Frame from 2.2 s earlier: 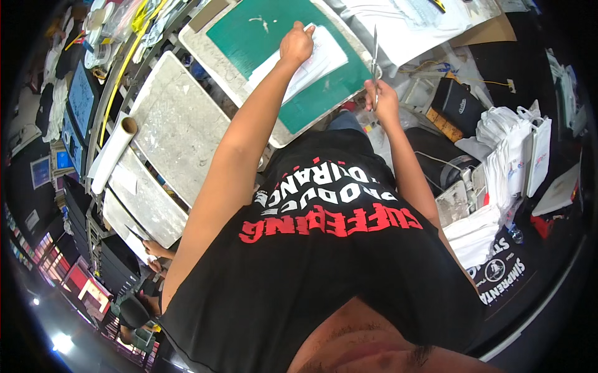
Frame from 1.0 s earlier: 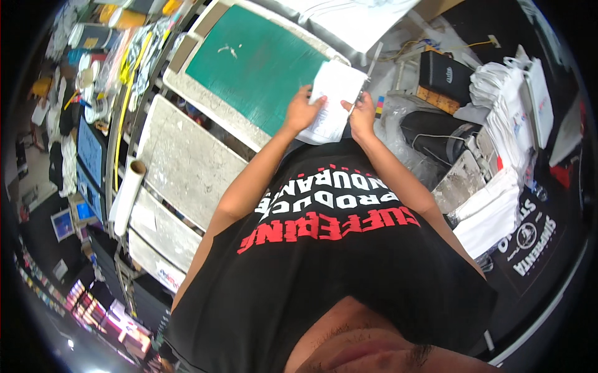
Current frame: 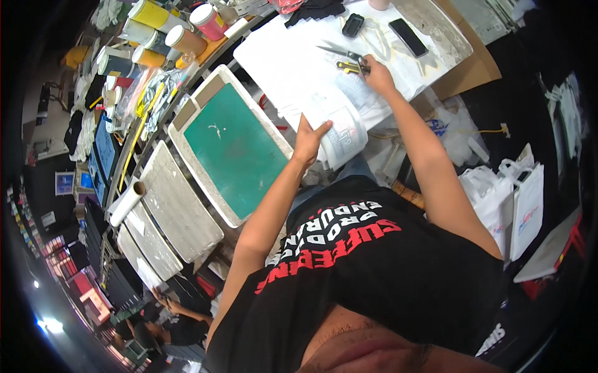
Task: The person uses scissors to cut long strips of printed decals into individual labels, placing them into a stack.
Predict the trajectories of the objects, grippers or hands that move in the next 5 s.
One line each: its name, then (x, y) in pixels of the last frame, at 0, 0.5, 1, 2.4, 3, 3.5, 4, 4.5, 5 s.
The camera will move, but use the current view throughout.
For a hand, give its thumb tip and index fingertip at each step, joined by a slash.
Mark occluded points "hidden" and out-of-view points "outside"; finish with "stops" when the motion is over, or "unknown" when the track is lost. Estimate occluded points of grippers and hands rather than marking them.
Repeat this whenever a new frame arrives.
metal scissors: (349, 55) (381, 35) (338, 44) (304, 242) (314, 242) (317, 334) (330, 359) (312, 354) (346, 363)
stack of cut white labels: (322, 117) (349, 87) (338, 84) hidden hidden hidden hidden hidden hidden
left hand: (332, 125)/(319, 107) (338, 82)/(310, 79) (300, 217)/(306, 223) (337, 345)/(338, 338) (339, 344)/(339, 347) (330, 353)/(330, 351) (338, 348)/(338, 349) (350, 348)/(352, 350) (341, 347)/(340, 349)
right hand: (363, 73)/(364, 59) (379, 50)/(386, 40) (342, 66)/(344, 52) (317, 243)/(312, 231) (322, 246)/(314, 234) (327, 328)/(319, 329) (326, 354)/(324, 358) (310, 348)/(307, 352) (341, 358)/(338, 364)

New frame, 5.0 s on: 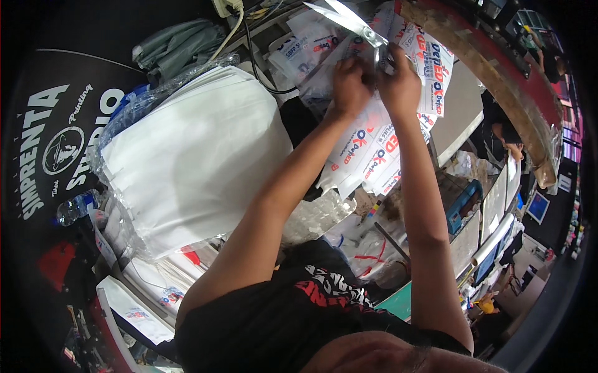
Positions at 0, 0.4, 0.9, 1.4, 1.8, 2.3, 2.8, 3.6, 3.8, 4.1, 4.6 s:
metal scissors: (366, 34) (373, 44) (386, 51) (430, 88) (430, 198) (454, 272) (431, 288) (421, 257) (413, 257) stops
long printed decal strip: (306, 51) (315, 40) (340, 47) (371, 121) (343, 168) (422, 273) (404, 291) (392, 271) (391, 266) stops
wide printed decal sheet: (360, 65) (399, 69) (399, 69) (399, 69) (399, 69) (399, 69) (399, 69) (399, 69) (399, 69) (374, 31) (354, 35)
translucent printed decal sheet: (364, 149) (364, 149) (364, 149) (364, 149) (364, 149) (364, 149) (364, 149) (366, 105) (333, 86) (370, 100) (370, 100)
left hand: (367, 75)/(369, 68) (289, 19)/(278, 23) (355, 6)/(356, 16) (397, 199)/(402, 190) (401, 263)/(406, 256) (417, 286)/(419, 279) (395, 215)/(401, 204) (384, 105)/(390, 90) (377, 130)/(381, 110) (340, 44)/(347, 39) outside
right hand: (381, 66)/(391, 47) (370, 66)/(388, 62) (382, 72)/(396, 68) (416, 104)/(415, 97) (417, 229)/(426, 207) (431, 286)/(442, 264) (410, 294)/(417, 289) (402, 267)/(408, 262) (398, 266)/(404, 261) stops

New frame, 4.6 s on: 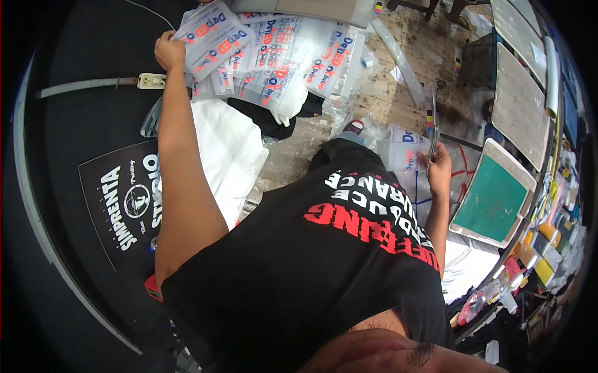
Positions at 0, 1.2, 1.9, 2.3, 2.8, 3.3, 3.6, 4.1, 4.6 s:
metal scissors: (434, 132) (441, 132) (439, 133) (437, 133) (446, 138) (441, 142) stops
wide printed decal sheet: (210, 35) (228, 10) stops
translucent printed decal sheet: (263, 48) (249, 44) (247, 48) (257, 44) (299, 46) (288, 41) (278, 40) (272, 45) (269, 34)
left hand: (175, 40)/(174, 32) (228, 46)/(223, 42) (236, 48)/(235, 44) (286, 90)/(279, 87) (299, 57)/(289, 53) (264, 25)/(258, 33) (261, 27)/(254, 30) (309, 76)/(303, 65) (259, 45)/(244, 32)
right hand: (419, 153)/(425, 144) (424, 153)/(429, 146) (424, 155)/(429, 147) (423, 154)/(428, 145) (429, 159)/(435, 151) stops

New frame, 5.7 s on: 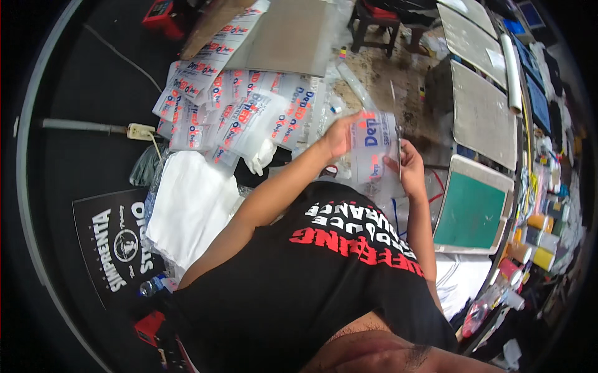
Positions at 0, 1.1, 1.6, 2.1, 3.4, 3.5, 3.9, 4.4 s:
metal scissors: (399, 135) (546, 243) (478, 251) (463, 218) (434, 212) (437, 212) (443, 213) (445, 212)
long printed decal strip: (376, 149) (530, 225) (486, 166) (502, 149) (469, 189) (470, 193) stops
left hand: (360, 114)/(374, 120) (546, 216)/(547, 208) (488, 113)/(485, 112) (516, 129)/(515, 124) (474, 141)/(472, 137) (473, 146)/(470, 138) (469, 152)/(473, 146) (469, 146)/(469, 143)
right hand: (387, 158)/(391, 142) (555, 231)/(560, 232) (478, 244)/(472, 244) (460, 218)/(448, 213) (432, 216)/(418, 210) (435, 214)/(422, 208) (443, 213)/(430, 207) (446, 218)/(430, 208)

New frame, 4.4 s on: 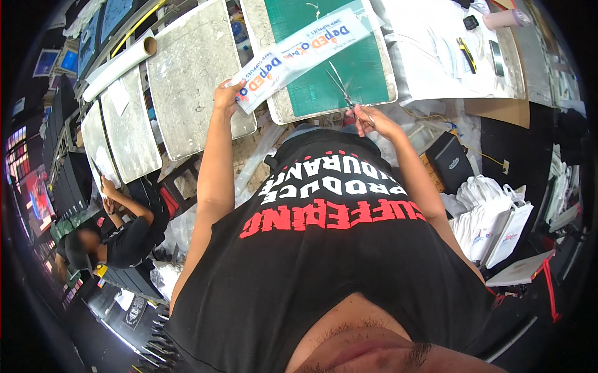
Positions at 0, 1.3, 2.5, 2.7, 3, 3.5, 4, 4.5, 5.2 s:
metal scissors: (348, 98) (335, 91) (338, 93) (338, 92) (339, 92) (340, 92) (339, 92) (336, 92) (333, 94)
long printed decal strip: (304, 52) (301, 67) (305, 66) (306, 66) (302, 64) (304, 57) (306, 55) (303, 53) (307, 57)
left hand: (245, 81)/(240, 79) (241, 95)/(238, 92) (242, 98)/(237, 96) (246, 103)/(248, 103) (250, 100)/(248, 97) (249, 93)/(237, 94) (247, 96)/(233, 97) (244, 95)/(240, 92) (248, 92)/(239, 87)
right hand: (357, 104)/(349, 115) (340, 101)/(338, 110) (342, 104)/(340, 111) (344, 103)/(340, 112) (346, 102)/(342, 112) (346, 103)/(343, 112) (344, 102)/(341, 111) (342, 104)/(341, 114) (339, 105)/(337, 114)

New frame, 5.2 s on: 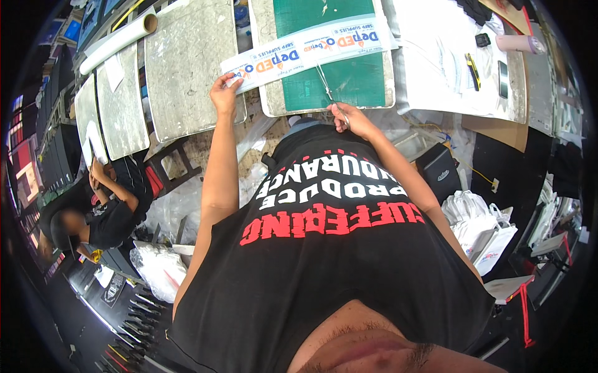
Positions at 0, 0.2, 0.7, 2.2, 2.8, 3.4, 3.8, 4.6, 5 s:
metal scissors: (328, 91) (327, 90) hidden (322, 85) (323, 83) (323, 79) (319, 70) (305, 37) (338, 60)
long printed decal strip: (306, 50) (302, 47) (302, 45) (306, 43) (312, 40) (312, 42) (309, 41) (308, 36) (283, 38)
left hand: (241, 81)/(233, 74) (241, 81)/(232, 75) (241, 78)/(236, 72) (236, 74)/(225, 63) (301, 63)/(295, 24) (302, 65)/(305, 30) (303, 65)/(296, 26) (302, 66)/(295, 30) (260, 53)/(244, 41)

